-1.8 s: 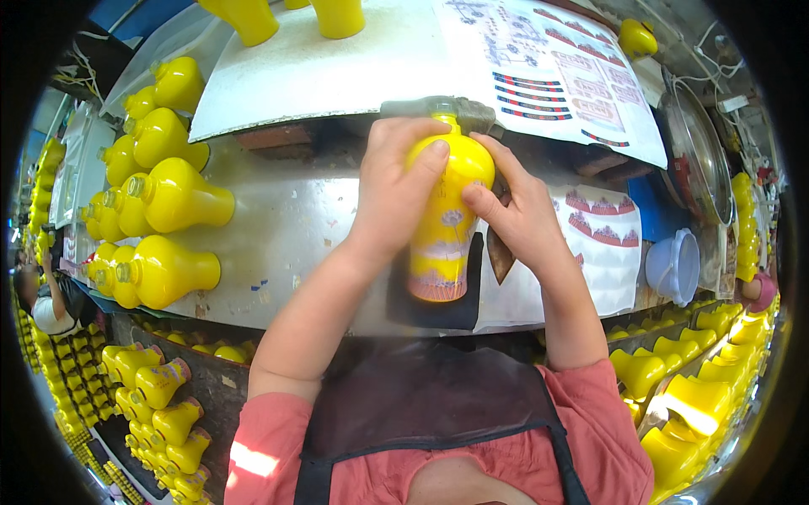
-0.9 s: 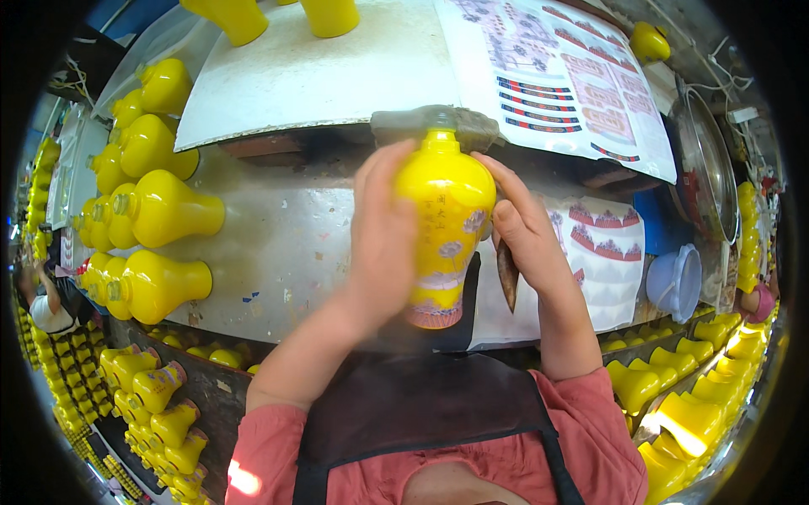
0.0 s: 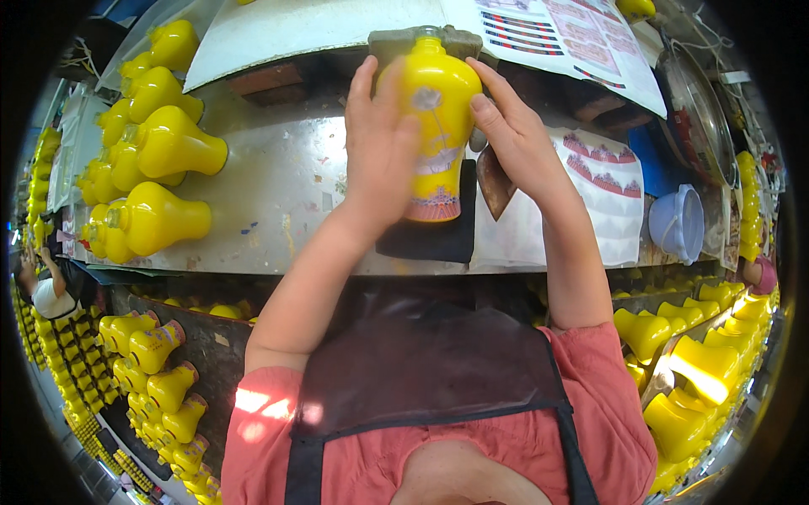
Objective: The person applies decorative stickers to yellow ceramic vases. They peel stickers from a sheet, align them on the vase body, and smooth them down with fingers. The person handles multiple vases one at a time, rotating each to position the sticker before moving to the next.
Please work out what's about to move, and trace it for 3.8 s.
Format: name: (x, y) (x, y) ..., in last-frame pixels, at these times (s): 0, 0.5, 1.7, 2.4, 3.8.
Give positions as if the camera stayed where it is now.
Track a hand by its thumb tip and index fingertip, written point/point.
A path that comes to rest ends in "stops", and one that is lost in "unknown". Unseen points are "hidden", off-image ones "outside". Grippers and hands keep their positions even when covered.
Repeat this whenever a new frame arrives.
brown flat scraper: (494, 184) (504, 172) (475, 200) (474, 198) (498, 182)
left hand: (414, 124)/(391, 62) (434, 138)/(398, 61) (445, 137)/(446, 78) (443, 131)/(419, 59) (450, 129)/(419, 63)
right hand: (475, 100)/(473, 62) (468, 99)/(464, 66) (453, 130)/(475, 79) (459, 121)/(475, 80) (462, 119)/(473, 73)

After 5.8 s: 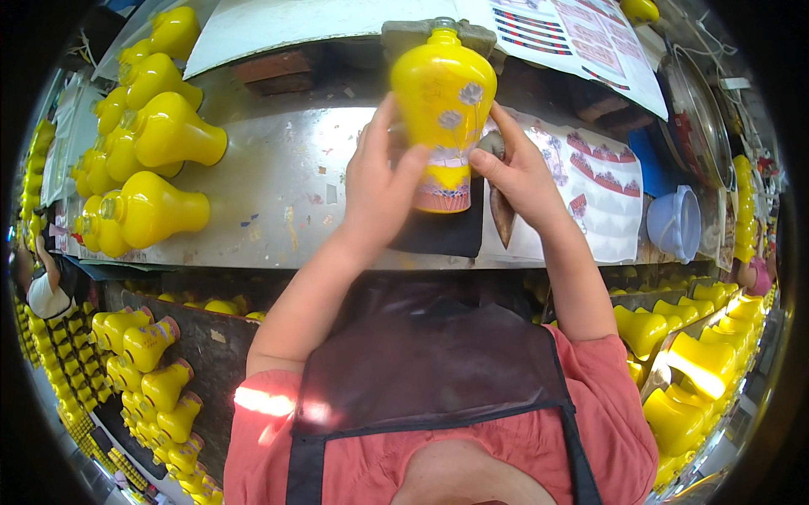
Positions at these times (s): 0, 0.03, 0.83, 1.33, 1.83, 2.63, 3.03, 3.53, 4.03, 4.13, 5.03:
brown flat scraper: (501, 210) (504, 211) (486, 221) (486, 219) (495, 203) (492, 104) (526, 92) (439, 189) (456, 160) (428, 198) (439, 164)
left hand: (414, 149)/(392, 99) (415, 146)/(391, 97) (435, 151)/(378, 92) (450, 159)/(382, 93) (446, 149)/(381, 91) (456, 158)/(380, 89) (440, 118)/(387, 75) (393, 98)/(403, 66) (422, 149)/(397, 87) (415, 137)/(399, 85) (392, 130)/(403, 93)
right hand: (468, 150)/(484, 99) (471, 151)/(487, 100) (461, 149)/(483, 98) (461, 145)/(477, 101) (480, 131)/(477, 107) (488, 110)/(511, 88) (505, 96)/(523, 85) (472, 192)/(477, 185) (474, 192)/(465, 186) (470, 194)/(458, 189) (441, 224)/(415, 202)

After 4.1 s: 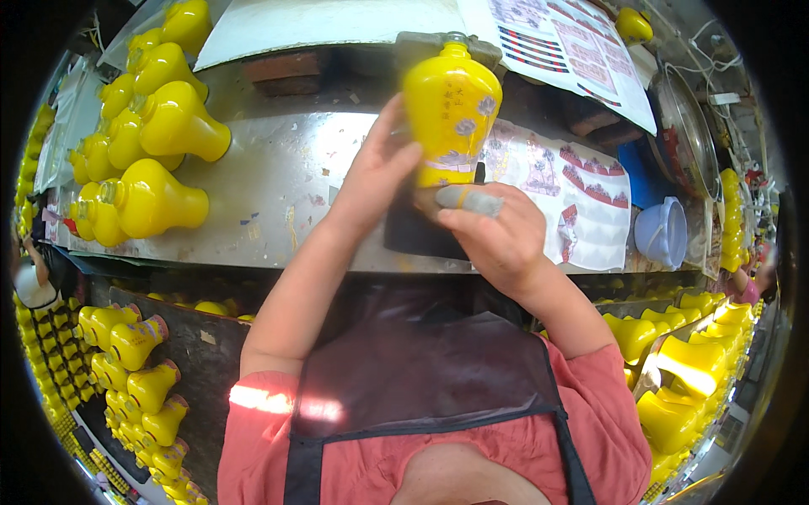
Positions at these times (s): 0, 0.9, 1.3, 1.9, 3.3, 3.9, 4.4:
brown flat scraper: (432, 201) (444, 168) (472, 129) (500, 51) (494, 128) (491, 158) (486, 146)
left hand: (421, 143)/(407, 93) (400, 134)/(410, 101) (442, 157)/(410, 103) (467, 99)/(436, 62) (439, 79)/(442, 60) (425, 91)/(414, 56) (466, 165)/(388, 88)
right hand: (471, 198)/(463, 192) (444, 226)/(421, 203) (481, 151)/(477, 123) (499, 60)/(503, 37) (499, 159)/(496, 148) (495, 165)/(506, 155) (490, 141)/(506, 121)

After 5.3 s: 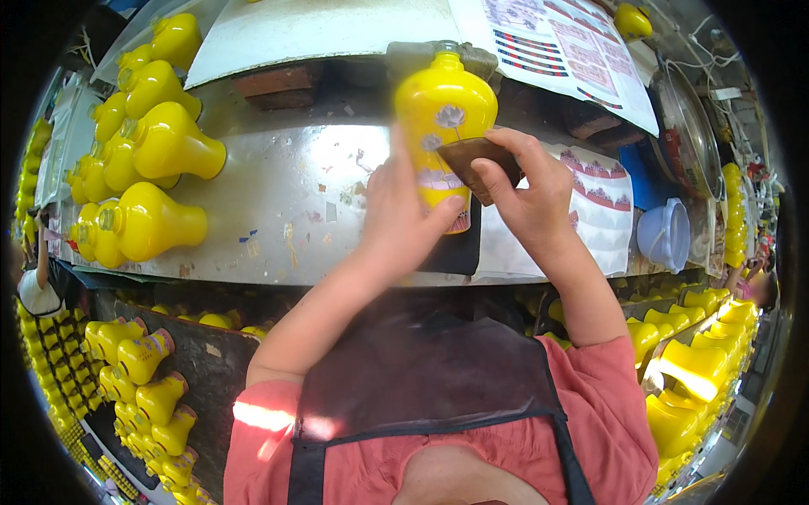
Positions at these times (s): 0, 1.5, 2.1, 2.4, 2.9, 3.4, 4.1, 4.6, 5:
brown flat scraper: (478, 164) (478, 48) (476, 69) (502, 108) (509, 123) (425, 204) (548, 149) (550, 157) (549, 142)
left hand: (456, 204)/(393, 127) (448, 226)/(416, 152) (452, 227)/(414, 146) (446, 223)/(411, 144) (443, 216)/(396, 135) (439, 208)/(428, 159) (437, 220)/(399, 140) (440, 163)/(380, 95) (446, 151)/(387, 95)
right hand: (481, 152)/(495, 126) (468, 46)/(470, 33) (476, 69)/(475, 48) (507, 128)/(511, 115) (498, 137)/(508, 123) (441, 206)/(439, 200) (558, 101)/(552, 87) (559, 102)/(548, 110) (556, 95)/(543, 105)

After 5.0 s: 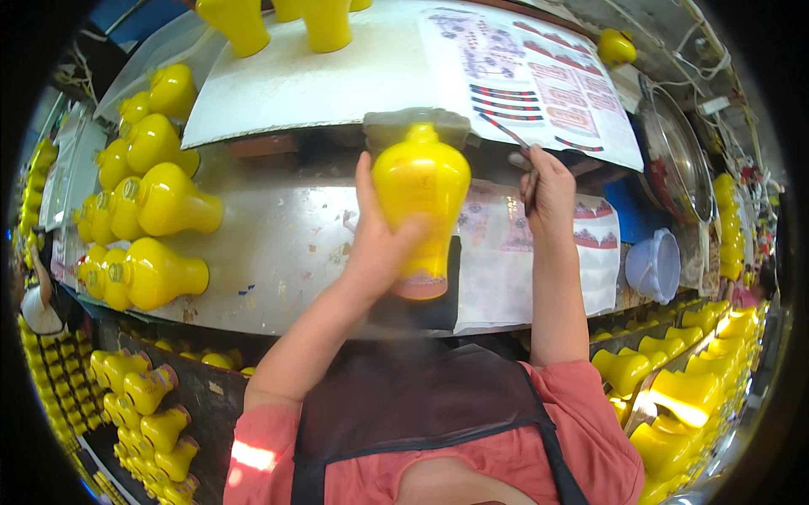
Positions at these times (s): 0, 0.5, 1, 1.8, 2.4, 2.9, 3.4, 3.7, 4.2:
yellow ceramic vase with decals: (421, 206) (422, 207) (423, 208) (437, 248) (439, 265) stops
brown flat scraper: (530, 192) (539, 207) (477, 212) (500, 285) (500, 300) (503, 297) (515, 281) (518, 281) (518, 292)
dark blue and red sticker strip: (503, 128) (459, 149) (433, 143) (453, 210) (463, 233) (463, 231) (455, 232) (453, 232) (441, 239)
left hand: (423, 217)/(369, 159) (416, 144)/(429, 135) (405, 141)/(399, 152) (417, 194)/(410, 198) (429, 209)/(420, 208) (428, 210)/(418, 211) (427, 216)/(422, 210) (427, 214)/(417, 210) (414, 210)/(415, 205)
right hand: (536, 144)/(523, 154) (483, 120)/(477, 134) (458, 145)/(459, 154) (481, 209)/(487, 211) (489, 221)/(492, 224) (489, 214)/(489, 203) (470, 225)/(464, 197) (469, 222)/(463, 194) (469, 231)/(466, 196)

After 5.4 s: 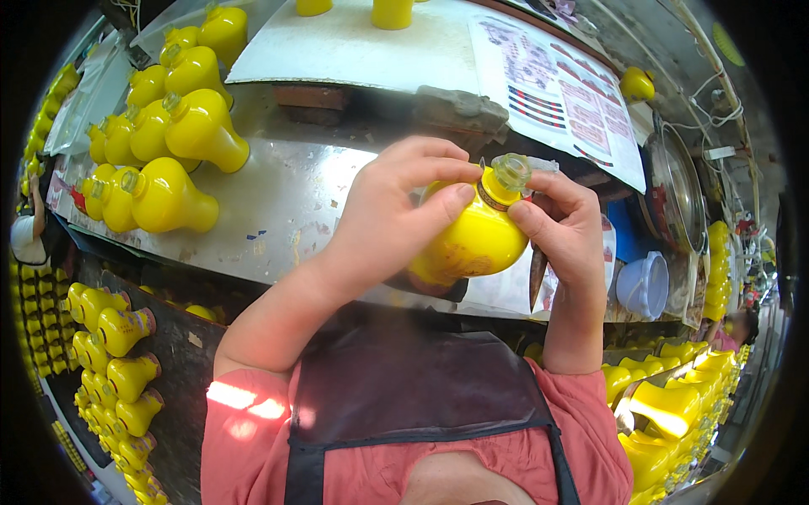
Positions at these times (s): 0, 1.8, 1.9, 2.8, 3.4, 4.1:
yellow ceramic vase with decals: (475, 227) (478, 223) (479, 224) (462, 191) stops
brown flat scraper: (538, 268) (523, 266) (524, 266) (525, 219) (518, 223) (533, 221)
dark blue and red sticker strip: (489, 199) (506, 186) (508, 193) (465, 161) (465, 158) (474, 153)
left hand: (458, 194)/(471, 175) (488, 190)/(489, 162) (491, 189)/(491, 161) (450, 151)/(474, 114) stops
right hand: (507, 207)/(505, 174) (521, 184)/(515, 172) (524, 185)/(517, 169) (496, 152)/(503, 147) (495, 151)/(496, 141) (494, 145)/(491, 135)

